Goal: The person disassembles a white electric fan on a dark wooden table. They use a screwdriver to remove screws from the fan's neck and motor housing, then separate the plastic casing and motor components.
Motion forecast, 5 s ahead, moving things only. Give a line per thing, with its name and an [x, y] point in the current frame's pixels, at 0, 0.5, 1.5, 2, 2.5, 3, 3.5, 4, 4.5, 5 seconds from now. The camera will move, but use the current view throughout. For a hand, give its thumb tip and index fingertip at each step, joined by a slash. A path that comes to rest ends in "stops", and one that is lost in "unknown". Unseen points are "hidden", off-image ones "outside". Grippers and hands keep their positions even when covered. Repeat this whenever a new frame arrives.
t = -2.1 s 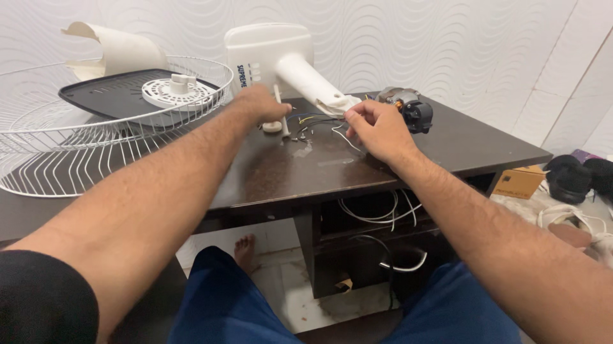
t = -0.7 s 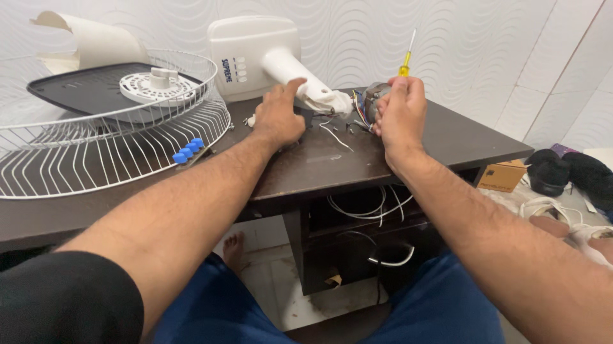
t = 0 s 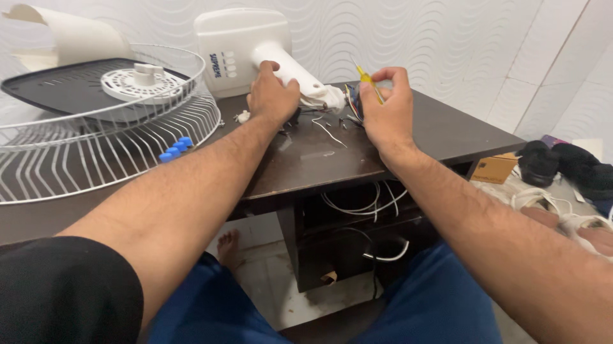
white fan base and neck: [269, 56] [266, 54] [279, 57] [290, 57] [292, 54] [292, 54] [291, 57] [322, 15] [361, 10] [386, 13]
yellow screwdriver: [366, 79] [360, 82] [323, 67] [345, 72] [386, 32] [330, 43] [276, 53] [258, 48] [294, 48] [306, 68]
fan motor with colored wires: [357, 101] [357, 101] [357, 101] [357, 101] [357, 101] [357, 101] [357, 101] [406, 99] stops
left hand: [294, 83]/[274, 66] [301, 77]/[263, 63] [309, 84]/[282, 76] [316, 91]/[294, 62] [291, 99]/[284, 93] [309, 64]/[311, 58] [259, 68]/[261, 71] [247, 67]/[249, 69] [280, 69]/[277, 80] [310, 91]/[305, 105]
right hand: [364, 85]/[374, 77] [362, 91]/[366, 81] [327, 87]/[325, 63] [336, 94]/[345, 68] [372, 33]/[364, 33] [325, 43]/[327, 44] [322, 119]/[343, 85] [349, 69]/[368, 51] [363, 37]/[377, 31] [393, 20]/[389, 28]

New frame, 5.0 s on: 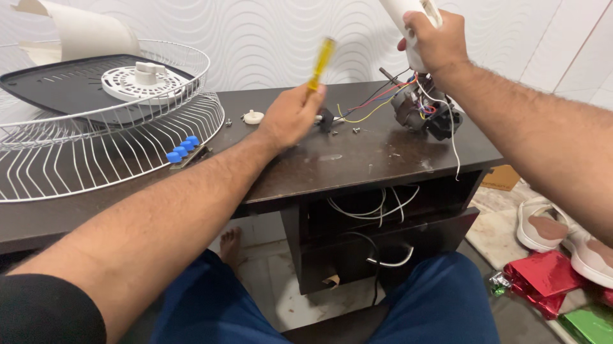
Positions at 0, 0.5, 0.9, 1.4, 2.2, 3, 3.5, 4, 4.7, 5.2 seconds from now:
white fan base and neck: [404, 11] [392, 14] [323, 19] [310, 23] [311, 56] [311, 59] [306, 59] [289, 68] [297, 55] [296, 54]
yellow screwdriver: [319, 69] [340, 124] [320, 100] [356, 94] [317, 106] [336, 155] [313, 133] [318, 130] [318, 125] [363, 64]
fan motor with colored wires: [425, 109] [426, 109] [418, 108] [407, 105] [416, 117] [418, 118] [427, 123] [424, 128] [423, 125] [438, 132]
small black fan part with white knob: [325, 119] [316, 119] [312, 118] hidden hidden [313, 117] stops
left hand: [323, 92]/[316, 107] [318, 125]/[321, 121] [301, 105]/[301, 101] [339, 113]/[349, 108] [310, 118]/[305, 124] [311, 145]/[327, 133] [307, 112]/[322, 86] [314, 109]/[326, 85] [307, 110]/[318, 85] [343, 74]/[340, 73]
right hand: [411, 19]/[406, 27] [406, 20]/[401, 28] [401, 19]/[392, 41] [383, 13]/[375, 41] [383, 28]/[377, 54] [386, 33]/[377, 58] [385, 40]/[375, 62] [372, 65]/[382, 90] [364, 97]/[399, 91] [356, 72]/[360, 39]

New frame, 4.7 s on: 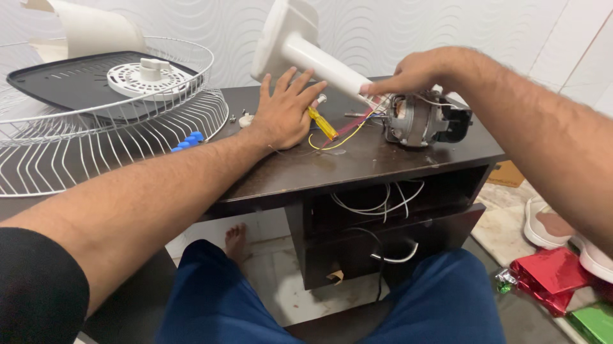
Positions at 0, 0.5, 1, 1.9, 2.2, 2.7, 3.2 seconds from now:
white fan base and neck: [300, 53] [298, 51] [293, 51] [278, 66] stops
yellow screwdriver: [321, 122] [365, 60] [388, 85] [429, 92] [428, 67] [415, 50] [391, 47]
fan motor with colored wires: [425, 119] [438, 124] [438, 124] [433, 120] [427, 115] stops
left hand: [310, 107]/[321, 82] [345, 71]/[343, 70] [340, 108]/[357, 65] [333, 110]/[345, 71] [328, 106]/[346, 66] [359, 120]/[346, 85] [363, 120]/[352, 85]
right hand: [367, 94]/[401, 88] [358, 68]/[362, 36] [379, 82]/[387, 82] [417, 108]/[413, 94] [408, 67]/[403, 59] [407, 44]/[406, 51] [384, 45]/[385, 48]

